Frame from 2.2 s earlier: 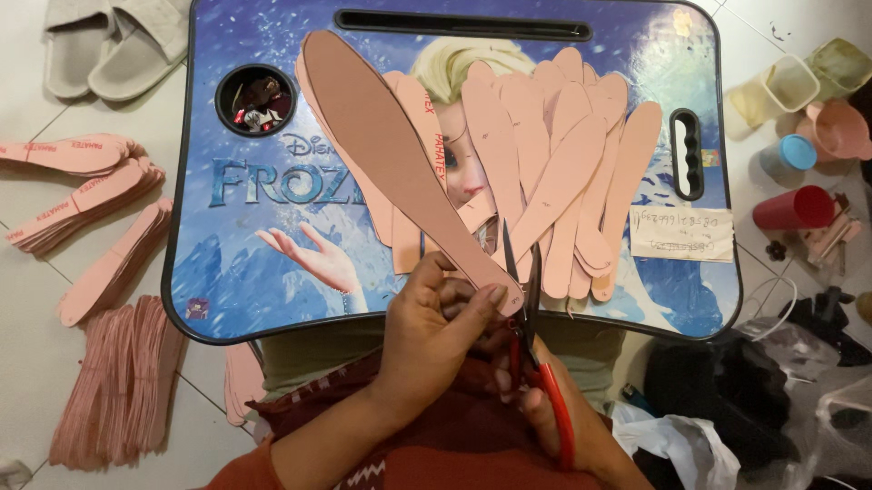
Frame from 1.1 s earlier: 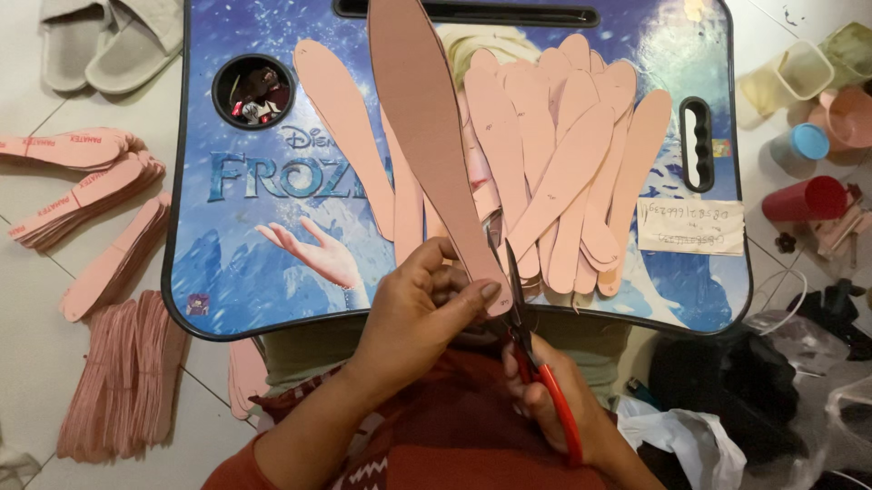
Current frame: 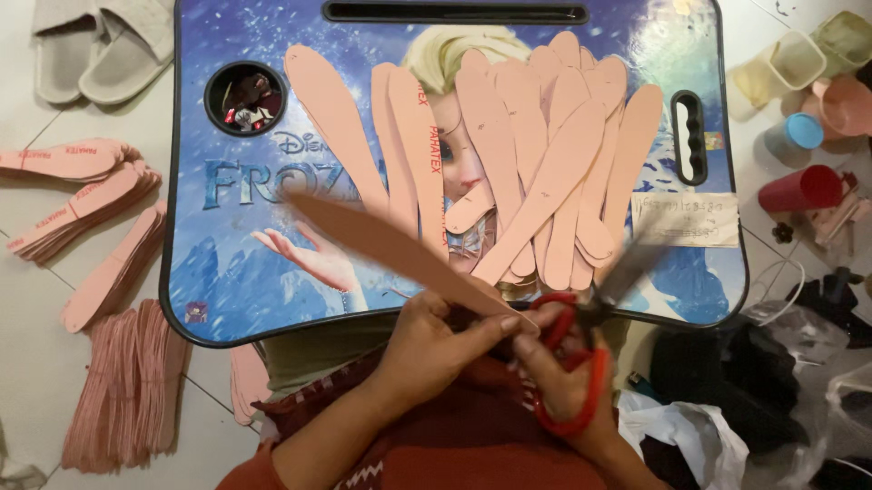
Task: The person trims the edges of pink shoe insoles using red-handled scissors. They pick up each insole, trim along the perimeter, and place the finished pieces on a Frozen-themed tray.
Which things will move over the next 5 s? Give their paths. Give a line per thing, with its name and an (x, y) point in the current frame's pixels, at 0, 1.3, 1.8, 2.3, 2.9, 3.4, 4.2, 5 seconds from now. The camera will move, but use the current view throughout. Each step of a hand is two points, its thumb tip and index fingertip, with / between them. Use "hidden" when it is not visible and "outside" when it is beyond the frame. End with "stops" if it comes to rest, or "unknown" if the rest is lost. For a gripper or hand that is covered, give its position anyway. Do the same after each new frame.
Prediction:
red-handled scissors: (590, 316) (514, 338) (525, 339) (518, 355) (518, 354) (517, 354) (522, 344) (523, 353)
plain pink insole: (409, 259) (488, 383) (459, 298) (465, 307) (467, 303) (464, 299) (488, 331) (485, 340)
left hand: (511, 322)/(510, 310) (483, 313)/(478, 251) (455, 301)/(452, 258) (462, 300)/(449, 249) (464, 297)/(449, 248) (454, 284)/(441, 241) (473, 301)/(459, 254) (455, 279)/(440, 243)
right hand: (528, 347)/(540, 331) (507, 374)/(494, 317) (505, 370)/(490, 314) (496, 395)/(473, 341) (501, 381)/(479, 341) (507, 381)/(483, 352) (492, 368)/(473, 332) (494, 371)/(482, 348)

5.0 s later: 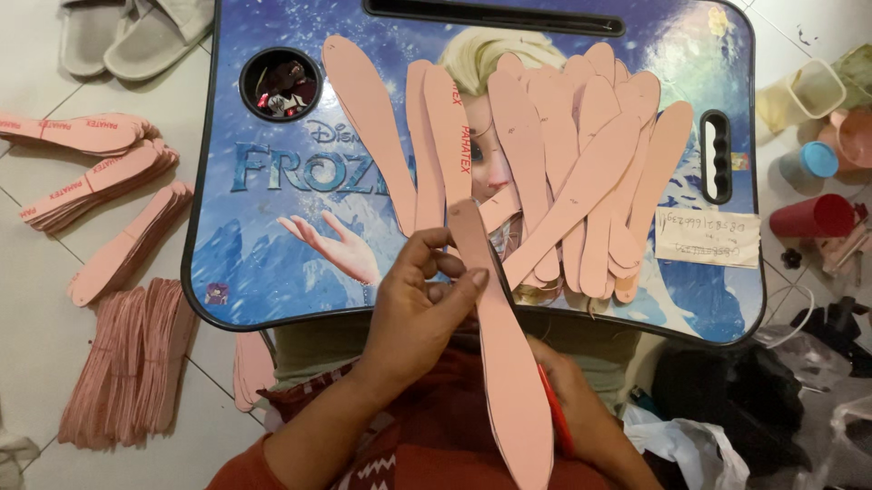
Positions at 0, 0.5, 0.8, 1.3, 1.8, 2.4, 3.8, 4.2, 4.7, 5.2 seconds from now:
red-handled scissors: (537, 359) (532, 337) (527, 326) (526, 327) (512, 276) (523, 318) (526, 334) (525, 333) (524, 335) (527, 344)
plain pink insole: (504, 343) (513, 353) (512, 354) (509, 347) (522, 362) (528, 387) (451, 409) (455, 410) (454, 409) (411, 410)
left hand: (478, 281)/(464, 243) (493, 284)/(478, 253) (491, 282)/(475, 249) (480, 256)/(470, 226) (483, 257)/(471, 232) (491, 289)/(479, 260) (500, 313)/(502, 300) (503, 315)/(501, 306) (504, 317)/(502, 308) (495, 319)/(502, 314)
right hand: (507, 375)/(495, 352) (502, 368)/(488, 311) (500, 365)/(485, 314) (499, 359)/(493, 350) (509, 371)/(495, 340) (508, 375)/(488, 328) (510, 381)/(501, 313) (509, 378)/(503, 311) (511, 376)/(503, 313) (516, 385)/(513, 363)

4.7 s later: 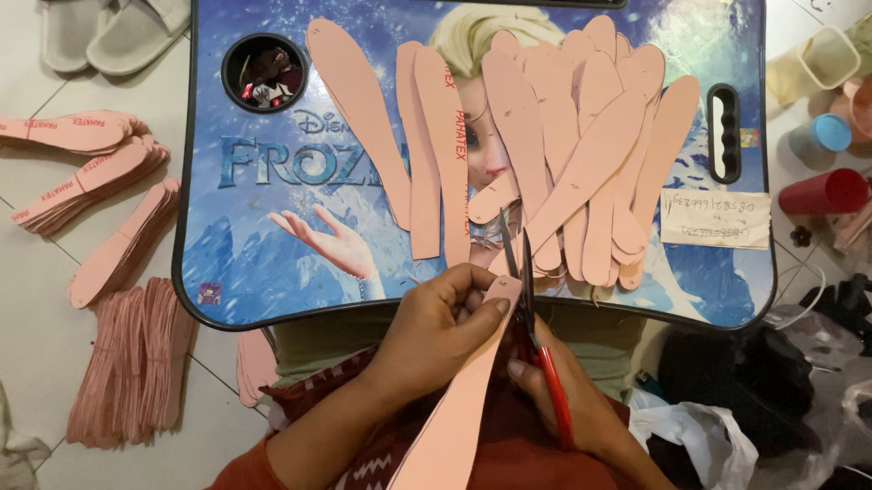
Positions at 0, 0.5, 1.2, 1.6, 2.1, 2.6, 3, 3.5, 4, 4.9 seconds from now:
red-handled scissors: (527, 324) (530, 333) (528, 338) (582, 295) (605, 304) (552, 304) (527, 315) (528, 314) (526, 329) (536, 337)
plain pink insole: (458, 402) (414, 404) (374, 402) (430, 253) (437, 256) (333, 274) (354, 282) (360, 262) (361, 232) (410, 213)
left hand: (506, 307)/(504, 298) (497, 310)/(504, 304) (484, 308)/(493, 309) (358, 154)/(335, 136) (399, 212)/(338, 163) (461, 273)/(452, 256) (479, 286)/(482, 275) (479, 279)/(486, 273) (470, 285)/(473, 283) (497, 296)/(492, 275)
right hand: (515, 366)/(505, 303) (521, 376)/(517, 353) (529, 380)/(533, 372) (566, 334)/(540, 335) (537, 346)/(555, 324) (550, 367)/(513, 316) (533, 377)/(487, 306) (538, 366)/(505, 353) (539, 374)/(527, 376) (537, 375)/(510, 313)

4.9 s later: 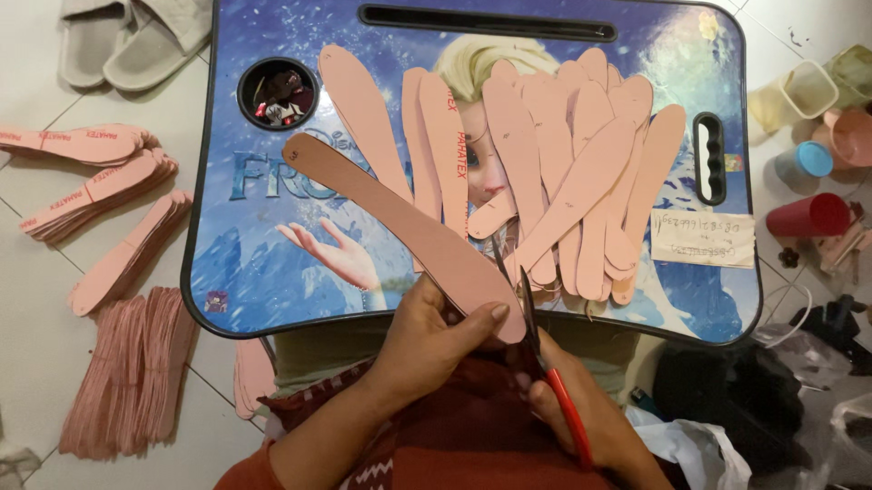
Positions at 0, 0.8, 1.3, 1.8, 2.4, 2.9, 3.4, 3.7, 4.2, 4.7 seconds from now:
red-handled scissors: (533, 350) (547, 329) (562, 321) (617, 305) (540, 362) (537, 360) (534, 355) (532, 353) (529, 342) (537, 351)
plain pink insole: (413, 229) (413, 236) (400, 390) (486, 352) (496, 321) (496, 326) (497, 325) (498, 327) (498, 325) (511, 336)
left hand: (496, 309)/(491, 289) (493, 304)/(494, 292) (485, 336)/(507, 350) (475, 298)/(465, 253) (465, 271)/(441, 234) (466, 276)/(440, 241) (464, 277)/(440, 245) (467, 279)/(444, 246) (464, 277)/(441, 245) (482, 283)/(460, 244)
right hand: (534, 386)/(508, 326) (536, 355)/(522, 363) (549, 373)/(553, 370) (604, 320)/(564, 315) (528, 388)/(506, 340) (522, 394)/(507, 341) (522, 385)/(498, 342) (523, 391)/(501, 339) (516, 391)/(504, 349) (516, 389)/(504, 332)

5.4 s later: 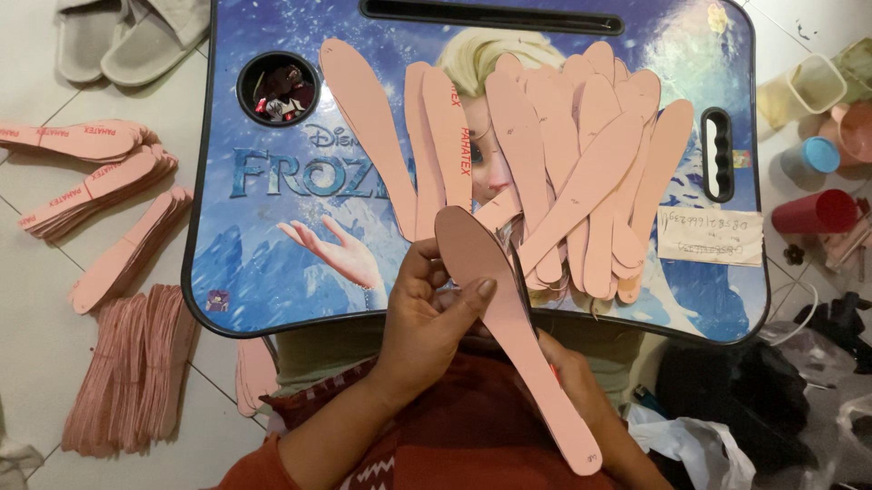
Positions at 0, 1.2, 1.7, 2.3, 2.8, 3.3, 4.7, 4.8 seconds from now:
plain pink insole: (516, 338) (516, 368) (516, 367) (507, 360) (510, 378) (508, 378) (500, 404) (498, 404)
left hand: (483, 284)/(467, 249) (496, 292)/(486, 274) (499, 293)/(488, 279) (496, 287)/(490, 263) (509, 294)/(520, 289) (508, 296)/(522, 286) (517, 326)/(521, 327) (515, 327)/(517, 329)
right hand: (522, 370)/(510, 328) (519, 383)/(515, 320) (516, 389)/(501, 313) (519, 372)/(497, 347) (523, 376)/(508, 306) (532, 372)/(509, 337) (526, 370)/(514, 374) (532, 369)/(518, 373)

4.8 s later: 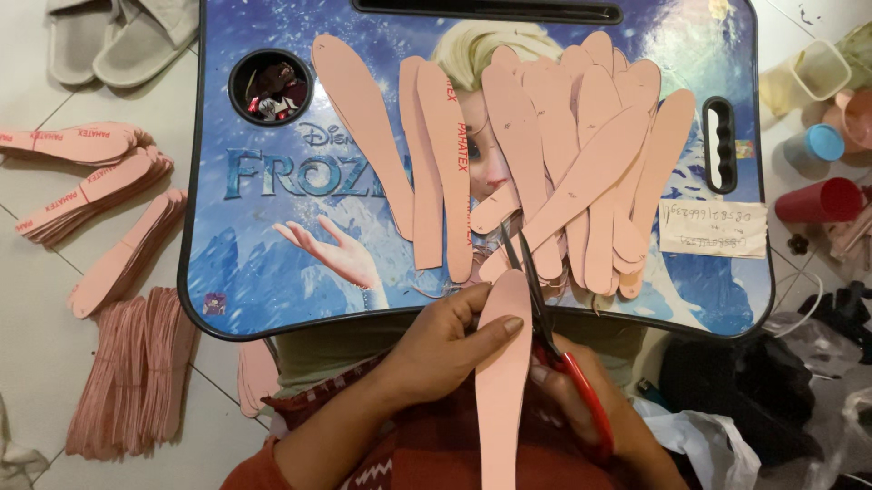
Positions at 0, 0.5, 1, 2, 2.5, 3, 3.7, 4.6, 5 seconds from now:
red-handled scissors: (544, 333) (594, 330) (607, 319) (532, 328) (534, 317) (533, 317) (531, 325) stops
plain pink insole: (500, 402) (490, 381) (518, 171) stops
pink insole with red lettering: (451, 165) (451, 165) (450, 162) (401, 154) (344, 209) (372, 261) (361, 257) (365, 254) (362, 236)
left hand: (515, 323)/(517, 326) (510, 304)/(508, 294) (464, 163)/(437, 138) (399, 205)/(440, 208) (453, 239)/(420, 181) (480, 276)/(449, 251) (481, 275)/(451, 254) (481, 277)/(451, 252) (474, 275)/(447, 249)
right hand: (533, 365)/(519, 370) (582, 370)/(582, 384) (592, 358)/(591, 367) (530, 379)/(538, 377) (521, 364)/(524, 369) (540, 365)/(499, 341) (545, 369)/(501, 352) (544, 371)/(517, 371) (537, 370)/(536, 382)

